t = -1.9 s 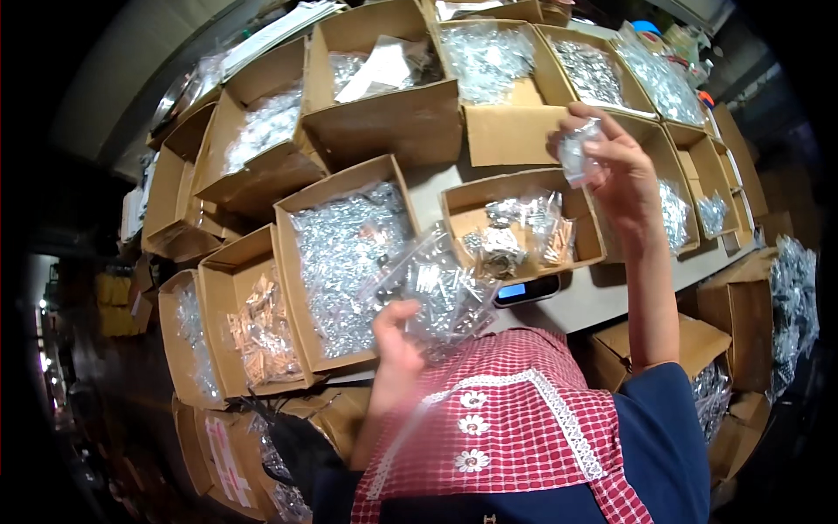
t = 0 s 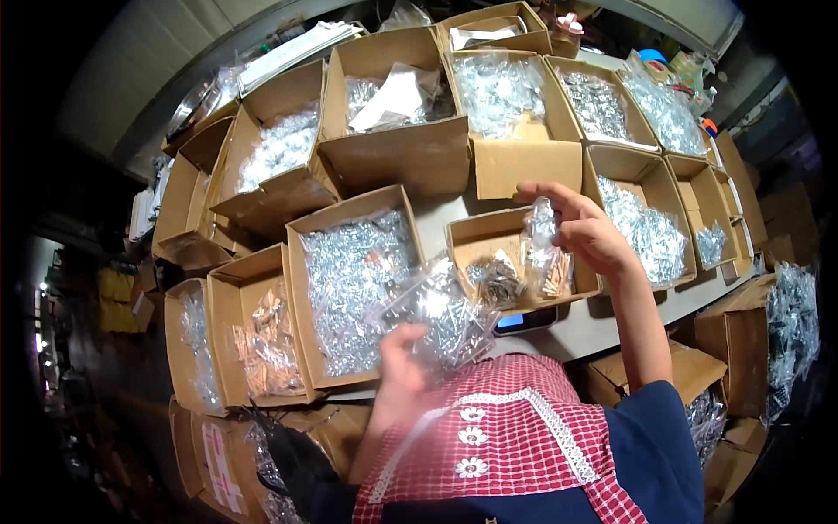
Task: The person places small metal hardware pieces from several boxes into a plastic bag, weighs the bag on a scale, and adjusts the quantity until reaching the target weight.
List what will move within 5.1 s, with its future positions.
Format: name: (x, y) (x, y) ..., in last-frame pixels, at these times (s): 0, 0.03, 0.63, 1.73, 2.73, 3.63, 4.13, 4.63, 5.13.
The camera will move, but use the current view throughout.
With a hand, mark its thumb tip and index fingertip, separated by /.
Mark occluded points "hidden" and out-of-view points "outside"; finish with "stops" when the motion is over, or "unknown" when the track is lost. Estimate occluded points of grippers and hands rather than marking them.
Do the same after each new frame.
bundle of clear hardware bags: (443, 318) (442, 317) (446, 321) (439, 325) (448, 315) (442, 342) stops
small bag of white parts: (541, 229) (538, 229) (486, 291) hidden hidden hidden hidden hidden hidden
clear bag of long screws: hidden hidden hidden hidden (396, 172) (501, 331) (510, 305) (560, 306) (476, 319)
left hand: (417, 330)/(429, 312) (417, 329)/(430, 311) (421, 321)/(431, 315) (416, 340)/(423, 333) (429, 320)/(445, 313) (392, 312)/(432, 294) (371, 317)/(424, 298) stops
right hand: (559, 236)/(526, 191) (556, 239)/(525, 191) (499, 278)/(480, 256) (538, 120)/(533, 116) (337, 141)/(352, 161) (512, 318)/(503, 312) (522, 292)/(521, 297) (602, 292)/(590, 285) (488, 309)/(495, 310)

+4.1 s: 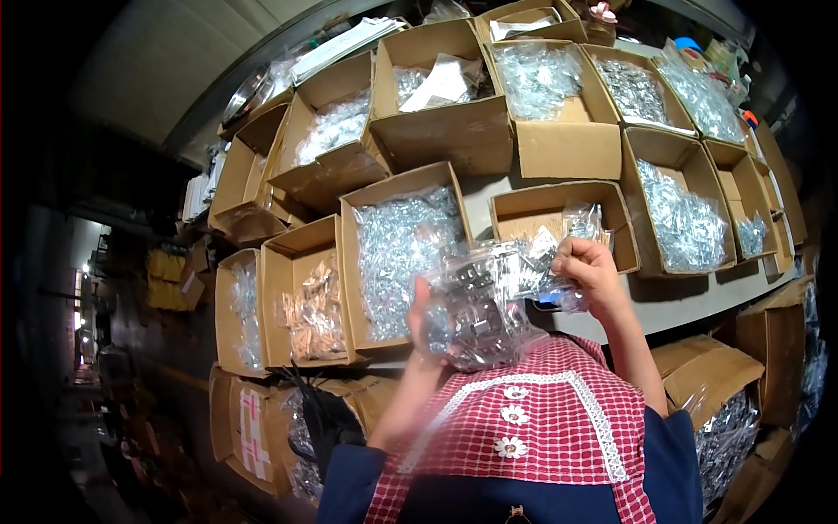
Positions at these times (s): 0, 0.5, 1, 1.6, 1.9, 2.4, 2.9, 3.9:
bundle of clear hardware bags: (479, 312) (478, 307) (479, 305) (482, 301) (481, 303) (469, 301) (473, 291) (484, 292)
clear bag of long screws: (547, 272) (590, 262) (514, 283) (559, 273) (554, 282) hidden hidden hidden
left hand: (416, 280)/(467, 265) (410, 279)/(474, 263) (412, 281)/(468, 259) (420, 273)/(483, 265) (417, 275)/(480, 264) (408, 277)/(469, 260) (421, 284)/(473, 269) (440, 285)/(475, 271)
right hand: (559, 260)/(559, 265) (629, 248)/(618, 243) (526, 273)/(533, 276) (588, 255)/(584, 251) (584, 268)/(581, 262) (495, 313)/(478, 270) (472, 318)/(460, 319) (608, 243)/(598, 213)

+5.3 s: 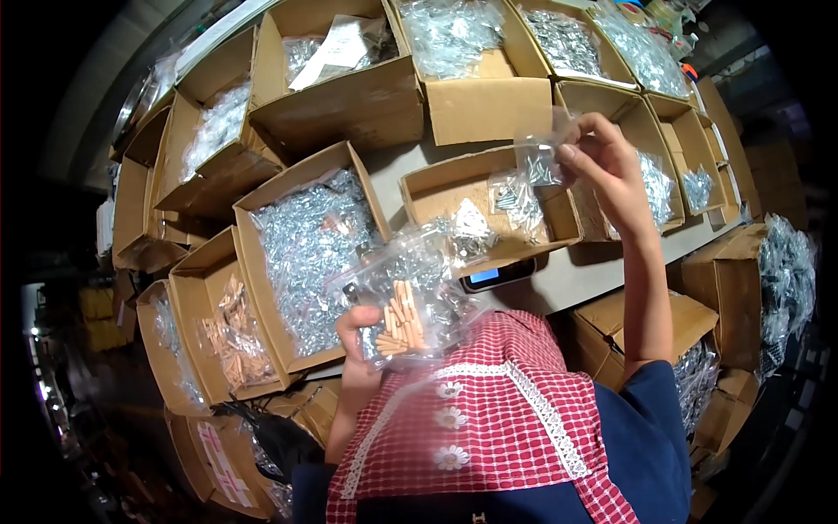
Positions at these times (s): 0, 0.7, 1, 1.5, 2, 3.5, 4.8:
small bag of wooden dowels: (401, 321) (407, 340) (408, 327) stops
small bag of screws: (541, 162) (387, 284) hidden hidden hidden hidden hidden
small bag of flat metal plates: (469, 231) (469, 231) (469, 231) (469, 231) (469, 231) (491, 197) (500, 200)
left hand: (368, 310)/(405, 276) (380, 312)/(414, 280) (406, 347)/(384, 302) (383, 318)/(394, 271) (369, 313)/(398, 266) (365, 325)/(392, 287) (362, 324)/(387, 272)
right hand: (567, 148)/(568, 145) (416, 296)/(412, 282) (507, 176)/(507, 169) (526, 180)/(527, 147) (538, 216)/(526, 199) (485, 233)/(475, 226) (443, 224)/(444, 203)

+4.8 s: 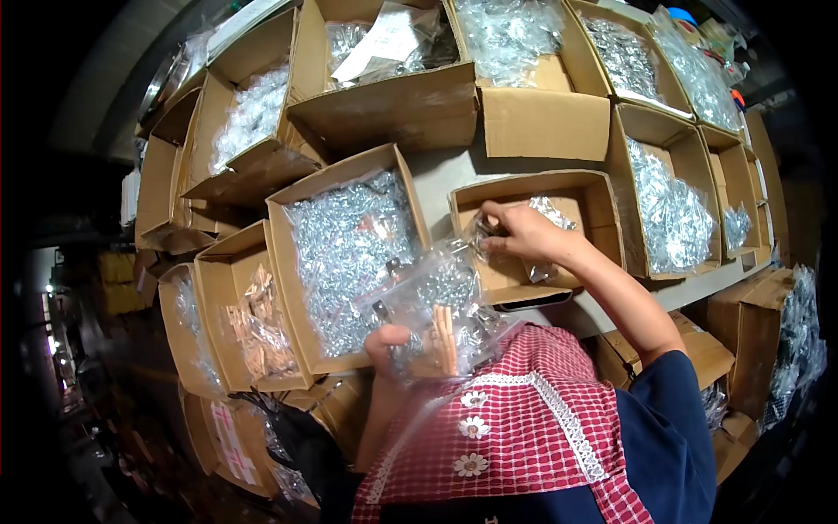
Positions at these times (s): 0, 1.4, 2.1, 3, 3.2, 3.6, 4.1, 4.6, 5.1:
bundle of clear hardware bags: (435, 312) (482, 202) (667, 439) (667, 439) (667, 439) (564, 253) (756, 250) (800, 181) (766, 181)
shallow cardboard tray: (537, 236) (537, 236) (537, 236) (537, 236) (537, 236) (538, 228) (692, 228) (795, 191) (778, 192)
small bag of wooden dowels: (439, 343) (470, 251) hidden (671, 485) (671, 485) (604, 308) (781, 349) hidden hidden
left hand: (395, 340)/(424, 287) (398, 206)/(425, 211) (675, 458)/(735, 402) outside outside (460, 261)/(449, 222) (553, 201)/(521, 138) (411, 252)/(365, 241) (432, 262)/(381, 244)
right hand: (485, 241)/(488, 217) (635, 247)/(626, 237) (679, 305)/(678, 293) (641, 289)/(644, 272) (617, 258)/(599, 247) (593, 246)/(586, 245) (747, 300)/(720, 259) (799, 211)/(803, 232) (773, 201)/(795, 211)

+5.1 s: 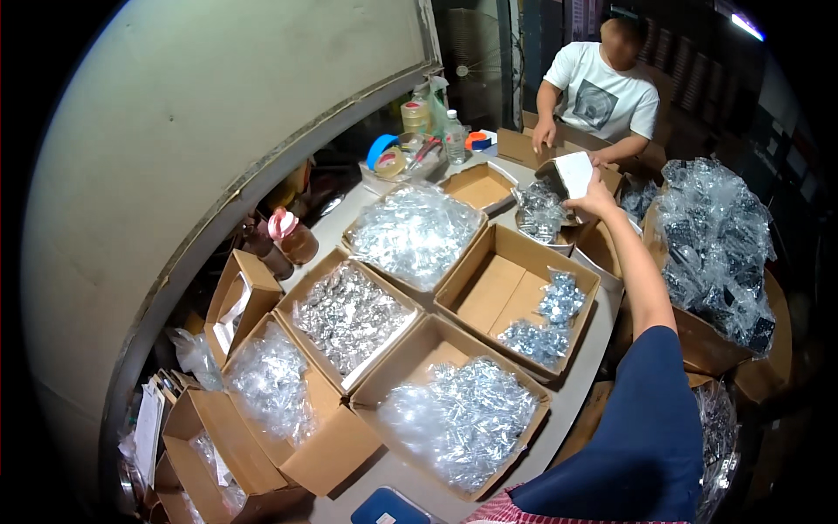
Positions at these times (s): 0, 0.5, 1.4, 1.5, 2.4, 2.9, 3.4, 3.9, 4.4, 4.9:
shallow cardboard tray: (563, 187) (579, 167) (397, 487) (401, 483) outside stops
handful of small hardware packets: hidden hidden hidden hidden (156, 514) outside outside outside outside (314, 518)
right hand: (569, 201)/(593, 166) (588, 191)/(606, 150) (426, 469)/(425, 454) (430, 466)/(429, 452) (212, 507)/(203, 503) (184, 503)/(181, 496) (265, 494)/(262, 474) (210, 501)/(216, 499) (291, 421)/(285, 402) (300, 390)/(296, 385)

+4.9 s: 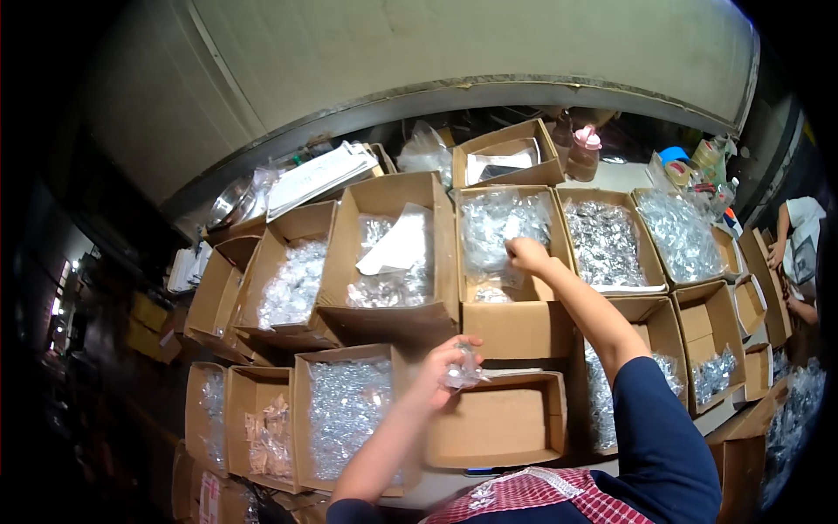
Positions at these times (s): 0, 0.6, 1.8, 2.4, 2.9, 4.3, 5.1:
handful of small hardware packets: (461, 367) (511, 347) (555, 376) (566, 396) (498, 415) (480, 418) (480, 418)
left hand: (465, 358)/(478, 341) (522, 330)/(523, 326) (566, 357)/(566, 346) (579, 381)/(568, 366) (508, 410)/(510, 400) (380, 411)/(370, 393) (263, 378)/(256, 360)
right hand: (514, 262)/(513, 256) (572, 282)/(567, 277) (678, 255)/(686, 246) (667, 351)/(666, 337) (709, 373)/(701, 373) (590, 389)/(583, 385) (640, 378)/(646, 366)

